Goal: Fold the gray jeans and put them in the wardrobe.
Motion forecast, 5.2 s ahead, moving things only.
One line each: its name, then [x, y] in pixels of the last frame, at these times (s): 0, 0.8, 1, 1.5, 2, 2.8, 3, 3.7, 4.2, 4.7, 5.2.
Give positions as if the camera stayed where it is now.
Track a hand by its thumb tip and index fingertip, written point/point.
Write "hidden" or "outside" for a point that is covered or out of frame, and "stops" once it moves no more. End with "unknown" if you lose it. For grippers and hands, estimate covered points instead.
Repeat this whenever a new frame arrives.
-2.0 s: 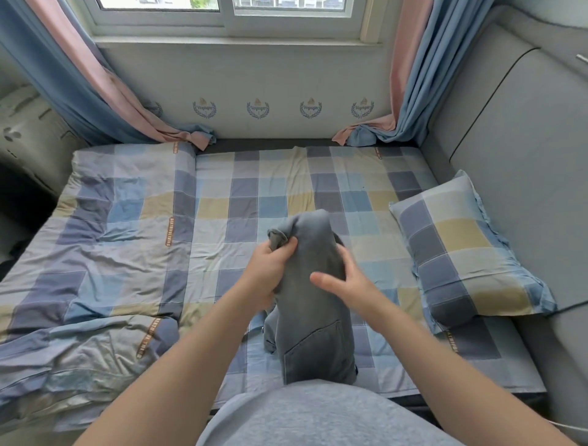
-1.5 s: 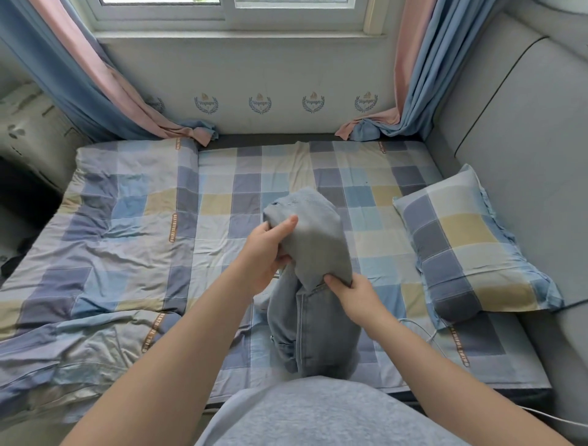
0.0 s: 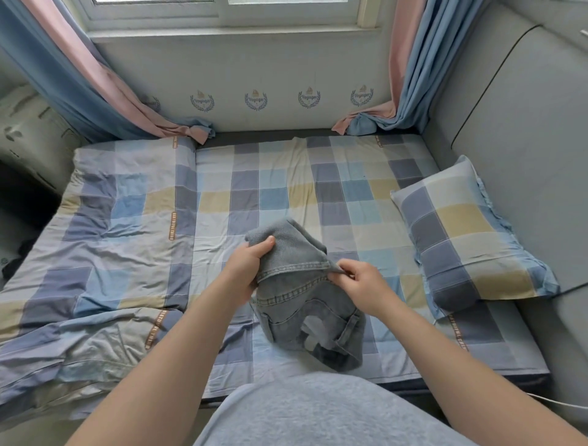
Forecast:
gray jeans: [308, 296] [316, 307] [306, 296] [314, 293] [321, 286] [312, 296] [310, 299] [308, 302] [307, 300] [299, 238] [290, 48]
left hand: [277, 238]/[279, 241] [311, 264]/[312, 262] [287, 251]/[289, 252] [277, 246]/[271, 265] [287, 253]/[295, 246] [237, 287]/[247, 280] [214, 293]/[224, 285] [204, 310]/[208, 301] [212, 290]/[225, 279] [213, 178]/[207, 173] outside
right hand: [328, 273]/[336, 284] [325, 241]/[319, 238] [308, 283]/[315, 255] [348, 248]/[343, 255] [328, 230]/[329, 241] [386, 254]/[374, 252] [402, 264]/[390, 262] [411, 284]/[406, 270] [396, 265]/[392, 268] [401, 168]/[402, 160] outside

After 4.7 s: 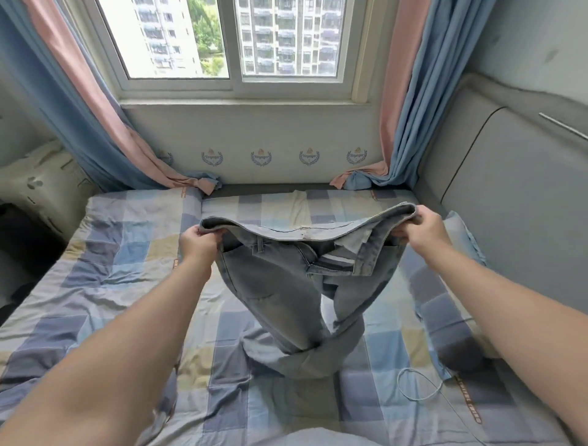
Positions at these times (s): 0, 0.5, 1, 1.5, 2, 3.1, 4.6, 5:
gray jeans: [303, 290] [301, 134] [294, 51] [295, 66] [317, 21] [239, 6] hidden outside
left hand: [225, 231]/[219, 227] outside outside outside outside outside unknown
right hand: [395, 226]/[397, 219] outside outside outside outside outside unknown

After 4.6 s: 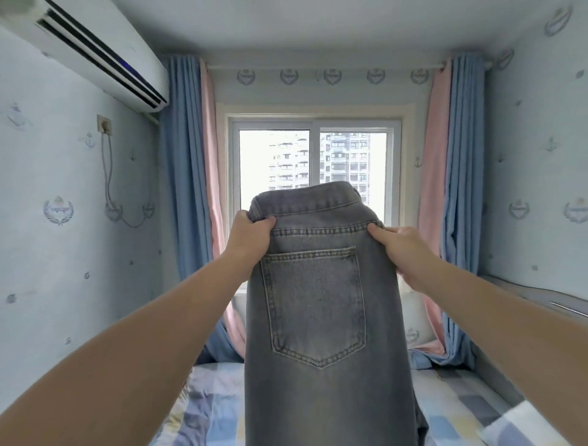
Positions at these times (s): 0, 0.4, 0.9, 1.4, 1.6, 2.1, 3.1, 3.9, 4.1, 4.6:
gray jeans: [326, 331] [270, 371] [231, 434] outside outside outside outside outside outside outside
left hand: [272, 213]/[262, 214] [228, 281]/[222, 282] [210, 393]/[208, 391] [220, 445]/[212, 437] outside outside outside outside outside outside
right hand: [366, 223]/[364, 236] [300, 286]/[298, 300] [257, 389]/[258, 398] [253, 430]/[265, 425] outside outside outside outside outside outside

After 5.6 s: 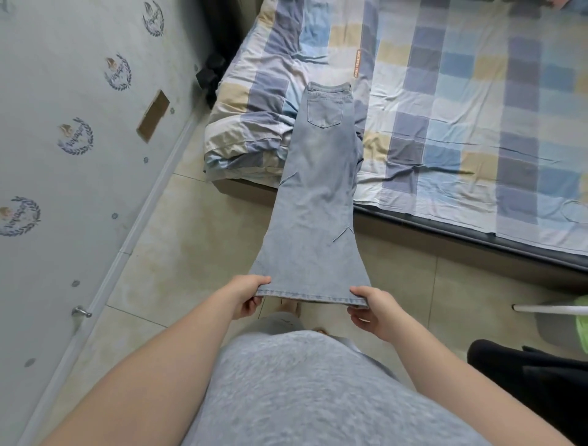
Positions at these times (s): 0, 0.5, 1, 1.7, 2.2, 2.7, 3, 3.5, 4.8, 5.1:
gray jeans: [317, 198] [325, 119] [322, 90] [324, 121] [324, 121] [326, 138] [325, 139] [327, 124] [332, 98] [329, 110]
left hand: [272, 283]/[263, 289] [288, 148]/[289, 150] [301, 64]/[303, 61] [308, 77]/[313, 90] [304, 135]/[308, 143] [296, 181]/[289, 186] [296, 180]/[289, 183] [298, 163]/[295, 164] [316, 71]/[310, 72] [324, 101]/[318, 89]
right hand: [348, 292]/[351, 296] [368, 160]/[367, 163] [366, 69]/[363, 71] [350, 78]/[346, 90] [348, 134]/[341, 142] [343, 185]/[350, 195] [343, 186]/[345, 188] [356, 162]/[355, 166] [348, 78]/[351, 76] [334, 104]/[340, 93]

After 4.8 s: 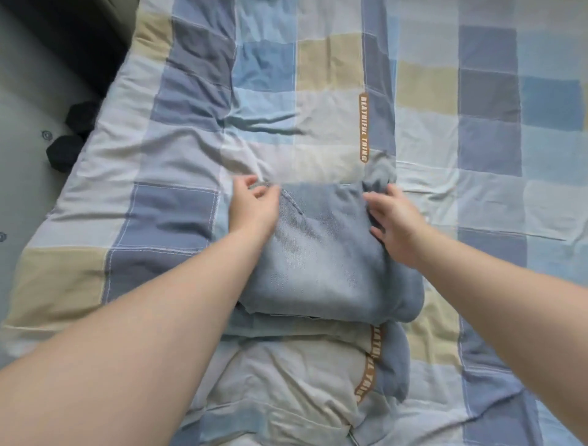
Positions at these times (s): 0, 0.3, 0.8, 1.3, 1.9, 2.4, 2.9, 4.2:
gray jeans: [326, 253] [318, 258] [319, 259] [324, 265] outside outside hidden hidden
left hand: [276, 185]/[262, 180] [304, 238]/[286, 204] [293, 238]/[236, 216] [285, 246]/[259, 247] outside/[282, 437] outside unknown
right hand: [359, 198]/[364, 183] [329, 244]/[338, 210] [337, 250]/[388, 220] [367, 264]/[370, 263] outside unknown

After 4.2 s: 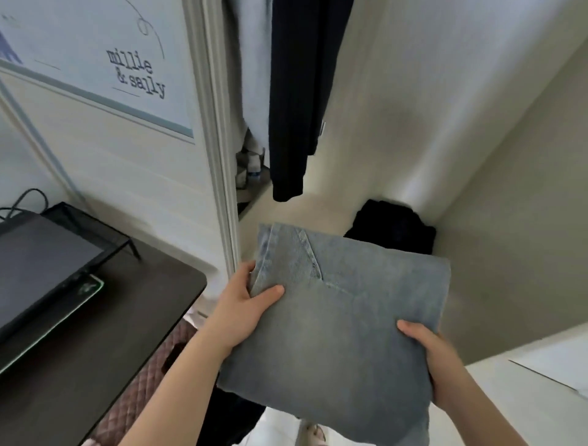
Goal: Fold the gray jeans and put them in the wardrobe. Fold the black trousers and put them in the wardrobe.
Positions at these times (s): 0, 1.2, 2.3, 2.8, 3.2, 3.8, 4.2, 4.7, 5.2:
gray jeans: [340, 331] [301, 266] [305, 236] [316, 210] [313, 217] stops
left hand: [281, 285]/[270, 262] [278, 240]/[265, 224] [295, 257]/[297, 236] [308, 226]/[310, 209] [312, 244]/[305, 224] [328, 284]/[316, 268] [336, 296]/[322, 272] [277, 411]/[254, 370] outside
right hand: [390, 336]/[387, 319] [328, 267]/[340, 252] [309, 268]/[312, 249] [319, 230]/[323, 215] [318, 250]/[326, 230] [338, 289]/[342, 268] [347, 300]/[345, 272] [293, 378]/[283, 327] outside

